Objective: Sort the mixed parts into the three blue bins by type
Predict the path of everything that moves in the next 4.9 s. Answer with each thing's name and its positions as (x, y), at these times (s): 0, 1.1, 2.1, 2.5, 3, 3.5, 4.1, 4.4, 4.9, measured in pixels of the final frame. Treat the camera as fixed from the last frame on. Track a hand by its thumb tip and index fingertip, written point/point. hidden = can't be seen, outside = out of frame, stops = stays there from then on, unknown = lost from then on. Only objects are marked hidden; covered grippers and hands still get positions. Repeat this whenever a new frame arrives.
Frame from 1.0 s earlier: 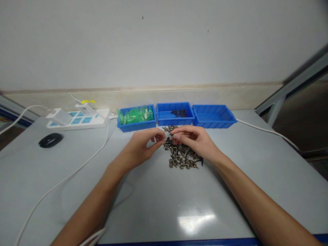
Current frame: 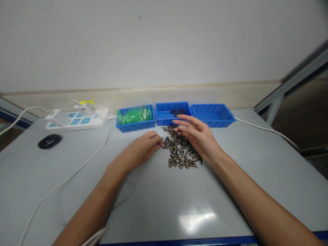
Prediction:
black screw: hidden (165, 140) (168, 135) (168, 135) (170, 134) hidden hidden hidden hidden
black screw: hidden hidden hidden hidden hidden hidden (165, 144) (169, 141) (181, 125)
left hand: (158, 146)/(161, 147) (161, 141)/(167, 141) (168, 136)/(166, 134) (170, 135)/(166, 133) (168, 136)/(167, 135) (164, 142)/(171, 141) (165, 142)/(167, 143) (166, 139)/(166, 138) (161, 145)/(163, 138)
right hand: (180, 127)/(179, 116) (182, 122)/(183, 108) (170, 139)/(169, 134) (171, 140)/(170, 135) (173, 136)/(174, 132) (180, 127)/(180, 115) (178, 128)/(176, 124) (171, 142)/(168, 137) (181, 125)/(183, 121)

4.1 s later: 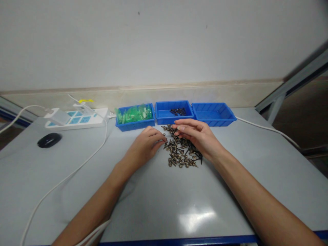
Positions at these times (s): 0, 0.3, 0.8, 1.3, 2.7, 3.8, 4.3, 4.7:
black screw: (165, 143) (168, 140) (181, 124) hidden hidden hidden hidden hidden
right hand: (178, 127)/(176, 123) (171, 141)/(168, 136) (181, 123)/(183, 120) (190, 118)/(195, 108) (178, 122)/(182, 106) (171, 144)/(169, 140) (177, 125)/(177, 113) (178, 125)/(177, 118)

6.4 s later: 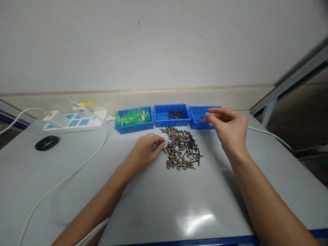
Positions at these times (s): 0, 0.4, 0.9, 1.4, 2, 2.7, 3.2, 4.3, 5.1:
black screw: hidden hidden hidden hidden hidden (166, 147) (166, 141) (177, 129) hidden
right hand: (204, 113)/(207, 110) (189, 117)/(189, 114) (180, 125)/(179, 123) (181, 129)/(179, 128) (174, 143)/(172, 139) (182, 128)/(181, 120) (179, 131)/(178, 127) (179, 130)/(178, 126) (179, 132)/(178, 129)

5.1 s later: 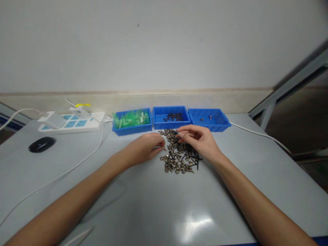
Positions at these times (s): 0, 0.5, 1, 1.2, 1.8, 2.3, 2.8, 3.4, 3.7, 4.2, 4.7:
pile of black screws and metal hooks: (179, 152) (179, 152) (179, 152) (179, 152) (176, 151) (171, 140) (178, 140) stops
metal screw hook: (166, 150) (170, 143) (194, 119) hidden hidden hidden hidden hidden hidden hidden hidden
metal screw hook: hidden hidden hidden hidden hidden hidden (163, 140) (172, 139) (198, 118) hidden hidden
left hand: (162, 148)/(163, 149) (166, 144)/(167, 145) (168, 165)/(167, 153) (169, 178)/(165, 160) (167, 164)/(161, 153) (158, 146)/(158, 145) (163, 141)/(164, 141) (170, 139)/(169, 136) (159, 145)/(163, 147) (161, 141)/(163, 143) (164, 143)/(167, 141)
right hand: (178, 135)/(177, 131) (173, 148)/(170, 143) (193, 120)/(195, 118) (188, 124)/(190, 119) (173, 174)/(167, 140) (167, 151)/(170, 141) (184, 131)/(185, 134) (175, 143)/(176, 140) (196, 121)/(200, 118) (179, 136)/(179, 132) (173, 137)/(173, 133)

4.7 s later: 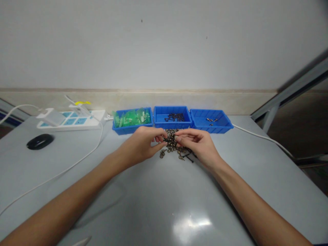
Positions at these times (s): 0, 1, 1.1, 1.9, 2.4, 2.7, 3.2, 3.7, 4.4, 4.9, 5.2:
left hand: (165, 143)/(167, 142) (175, 152)/(176, 153) (177, 153)/(179, 153) (168, 147)/(170, 149) (170, 151)/(171, 152) (171, 151)/(173, 150) (170, 146)/(172, 144) (158, 125)/(159, 125) (161, 127)/(161, 127) (169, 140)/(171, 138) (166, 137)/(168, 128)
right hand: (174, 138)/(174, 133) (192, 152)/(186, 146) (186, 151)/(183, 144) (190, 130)/(191, 126) (198, 155)/(199, 153) (190, 154)/(195, 149) (185, 147)/(191, 142) (191, 120)/(193, 119) (196, 159)/(194, 156) (187, 125)/(188, 119) (198, 119)/(197, 118)

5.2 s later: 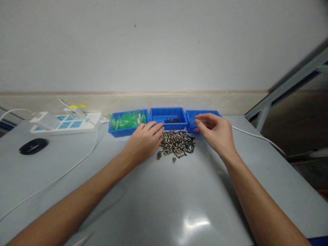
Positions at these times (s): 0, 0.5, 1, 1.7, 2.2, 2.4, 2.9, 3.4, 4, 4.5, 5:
left hand: (162, 138)/(165, 130) (168, 148)/(170, 145) (170, 151)/(171, 151) (173, 155)/(175, 154) (169, 154)/(170, 156) (166, 136)/(166, 138) (165, 136)/(164, 137) (170, 150)/(171, 152) (169, 137)/(169, 140) (166, 134)/(165, 137) (177, 153)/(177, 154)
right hand: (193, 121)/(193, 119) (199, 146)/(199, 144) (193, 154)/(195, 149) (182, 154)/(184, 151) (179, 151)/(186, 145) (184, 153)/(190, 151) (190, 154)/(190, 154) (191, 155)/(189, 155) (192, 144)/(194, 141) (200, 150)/(196, 145) (190, 148)/(184, 142)

